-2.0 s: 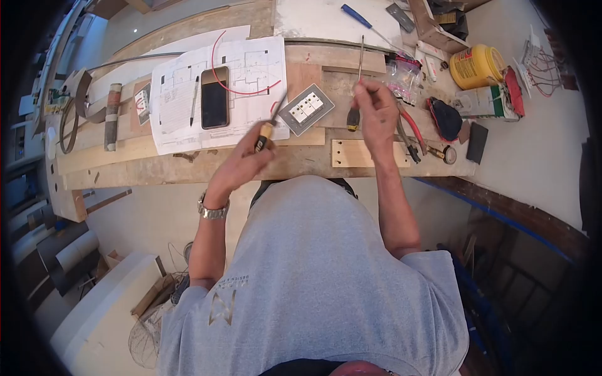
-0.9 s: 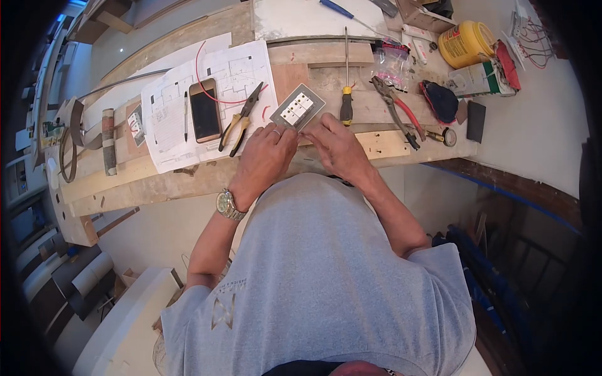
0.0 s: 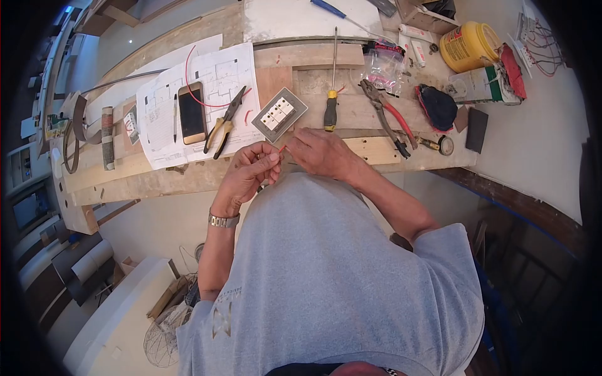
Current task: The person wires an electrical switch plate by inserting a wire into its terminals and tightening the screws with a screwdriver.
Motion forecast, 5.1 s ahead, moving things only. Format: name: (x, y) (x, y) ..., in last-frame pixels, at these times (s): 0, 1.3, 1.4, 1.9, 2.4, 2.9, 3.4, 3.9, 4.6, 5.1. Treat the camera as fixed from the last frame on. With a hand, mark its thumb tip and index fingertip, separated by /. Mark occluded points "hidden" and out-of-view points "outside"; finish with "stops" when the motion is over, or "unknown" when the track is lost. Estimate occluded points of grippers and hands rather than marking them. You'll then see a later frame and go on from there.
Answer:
gray and white switch plate: (279, 115) (279, 115) (279, 115) (279, 115) (278, 115) (273, 124) (248, 128) (255, 138) (264, 139) (260, 140)
short red wire: (282, 149) (275, 136) (274, 137) (273, 134) (285, 99) (284, 115) (263, 121) (265, 126) (263, 122) (266, 127)
left hand: (275, 154)/(278, 156) (268, 145)/(268, 136) (268, 147)/(268, 139) (270, 142)/(267, 138) (264, 147)/(271, 152) (257, 142)/(258, 149) (218, 128)/(237, 100) (224, 126)/(258, 112) (240, 121)/(267, 116) (255, 123)/(269, 122)
right hand: (294, 152)/(298, 148) (286, 143)/(286, 136) (284, 145)/(285, 137) (279, 138)/(277, 132) (289, 102)/(289, 100) (286, 124)/(285, 119) (270, 127)/(265, 124) (272, 131)/(268, 127) (268, 128)/(267, 125) (269, 137)/(270, 134)

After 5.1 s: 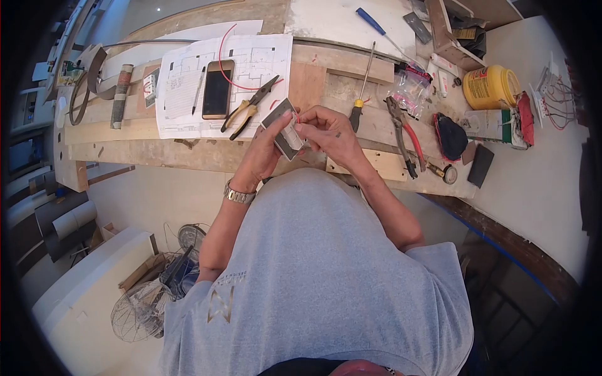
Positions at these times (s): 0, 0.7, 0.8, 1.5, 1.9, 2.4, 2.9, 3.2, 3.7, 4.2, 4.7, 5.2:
gray and white switch plate: (286, 131) (286, 132) (288, 132) (276, 122) (277, 126) (291, 136) stops
short red wire: (296, 118) (302, 124) (304, 126) (301, 123) (303, 124) (306, 126) (304, 124) (305, 125) (305, 126) (303, 132) (301, 126) (297, 125)
left hand: (287, 112)/(299, 115) (285, 116)/(298, 113) (287, 117)/(298, 115) (294, 123)/(295, 116) (293, 129)/(298, 122) (280, 115)/(305, 119) (283, 117)/(307, 120) (282, 117)/(307, 121) (285, 117)/(306, 122) (287, 120)/(302, 122) (289, 119)/(308, 121) (279, 115)/(302, 117)
right hand: (298, 129)/(298, 127) (311, 126)/(305, 128) (315, 123)/(307, 123) (312, 120)/(306, 122) (309, 120)/(298, 124) (317, 127)/(308, 137) (309, 128)/(303, 132) (310, 129)/(307, 133) (306, 132)/(306, 135) (306, 135)/(309, 140) (305, 134)/(307, 134) (306, 136)/(305, 124)

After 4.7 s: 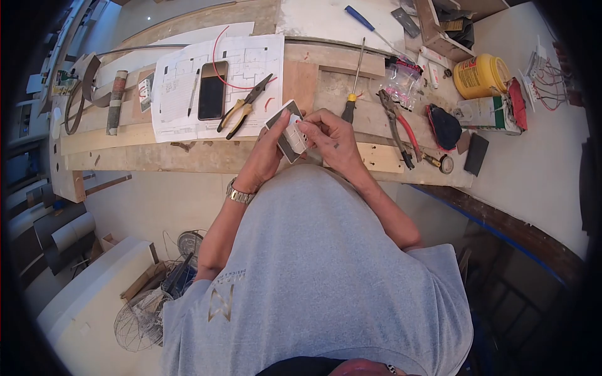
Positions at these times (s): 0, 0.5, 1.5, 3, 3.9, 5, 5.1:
gray and white switch plate: (291, 133) (287, 133) (284, 130) (231, 143) (224, 139) (236, 133) (236, 134)
short red wire: (296, 120) (293, 118) (293, 123) (218, 134) (217, 129) (237, 122) (237, 123)
short red wire: (268, 102) (268, 102) (268, 102) (268, 102) (271, 103) (248, 122) (246, 122)
left hand: (285, 113)/(304, 115) (275, 110)/(297, 112) (289, 120)/(291, 115) (205, 134)/(227, 122) (203, 129)/(223, 114) (229, 117)/(242, 111) (229, 119)/(242, 112)
right hand: (301, 127)/(303, 127) (302, 129)/(300, 118) (297, 132)/(298, 126) (309, 118)/(294, 100) (273, 106)/(271, 99) (248, 129)/(247, 125) (247, 130)/(248, 126)

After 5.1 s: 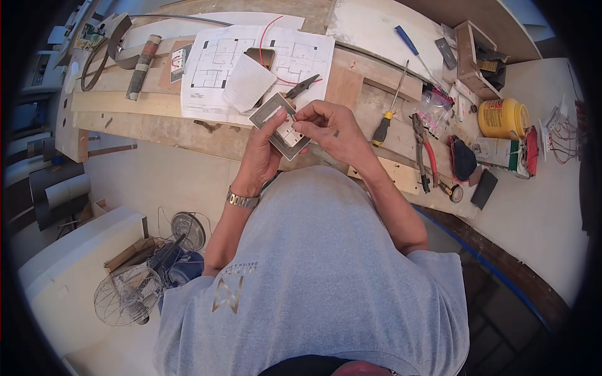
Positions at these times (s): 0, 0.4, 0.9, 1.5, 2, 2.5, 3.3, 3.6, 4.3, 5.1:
gray and white switch plate: (281, 127) (278, 126) (283, 122) (300, 135) (304, 141) (295, 127) (294, 128) (297, 127) (292, 130) (293, 129)
short red wire: (293, 118) (299, 115) (304, 115) (309, 127) (308, 127) (325, 105) (336, 102) (335, 101) (308, 122) (303, 124)
left hand: (279, 110)/(290, 106) (277, 110)/(284, 106) (297, 114)/(297, 109) (301, 118)/(309, 116) (302, 122)/(315, 123) (284, 111)/(302, 109) (283, 111)/(299, 107) (288, 111)/(303, 107) (289, 115)/(300, 109) (293, 117)/(302, 111)
right hand: (296, 126)/(296, 122) (306, 120)/(302, 123) (310, 125)/(312, 118) (312, 133)/(317, 130) (309, 135)/(314, 130) (327, 109)/(325, 113) (339, 109)/(339, 103) (341, 110)/(339, 101) (312, 125)/(312, 129) (309, 128)/(315, 126)

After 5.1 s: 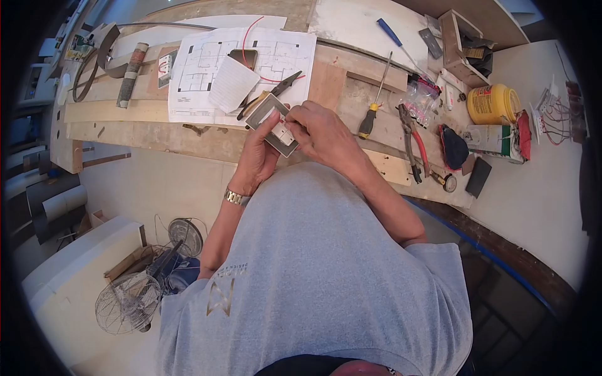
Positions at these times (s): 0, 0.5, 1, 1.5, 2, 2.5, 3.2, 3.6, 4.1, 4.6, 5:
short red wire: (285, 118) (287, 119) (285, 118) (291, 120) (291, 120) (288, 123) (311, 99) (314, 101) (321, 99) (322, 103) (313, 105)
left hand: (274, 113)/(284, 107) (272, 114)/(285, 104) (277, 113)/(282, 103) (285, 111)/(290, 116) (287, 112)/(290, 116) (283, 110)/(286, 117) stops
right hand: (291, 123)/(297, 121) (293, 124)/(297, 121) (291, 126)/(297, 124) (293, 124)/(300, 128) (294, 124)/(299, 128) (291, 128)/(294, 131) (317, 106)/(312, 101) (318, 103)/(314, 106) (323, 100)/(319, 104) (325, 102)/(320, 108) (322, 103)/(313, 109)

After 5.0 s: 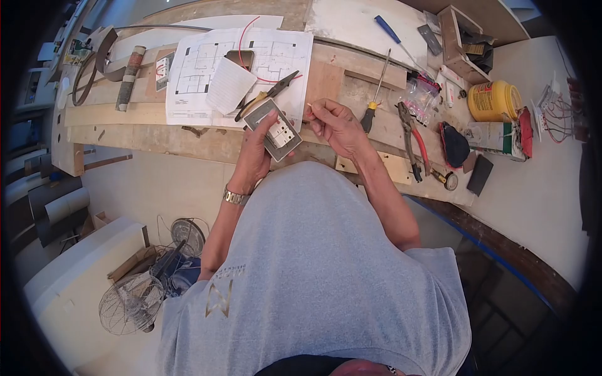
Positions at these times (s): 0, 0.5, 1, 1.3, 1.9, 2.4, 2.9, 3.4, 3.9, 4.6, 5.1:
short red wire: (309, 105) (290, 119) (288, 120) stops
left hand: (272, 112)/(281, 114) (272, 110)/(284, 113) (275, 111)/(281, 113) (279, 112)/(283, 113) (273, 112)/(283, 109) (278, 117)/(281, 107) (275, 117)/(279, 104) (279, 115)/(287, 110) stops
right hand: (319, 104)/(310, 110) (295, 121)/(291, 126) (291, 121)/(292, 128) (290, 123)/(293, 129) (292, 124)/(293, 129) (292, 131)/(299, 129) (288, 131)/(297, 131) (296, 132)/(295, 123) (296, 132)/(296, 130) stops

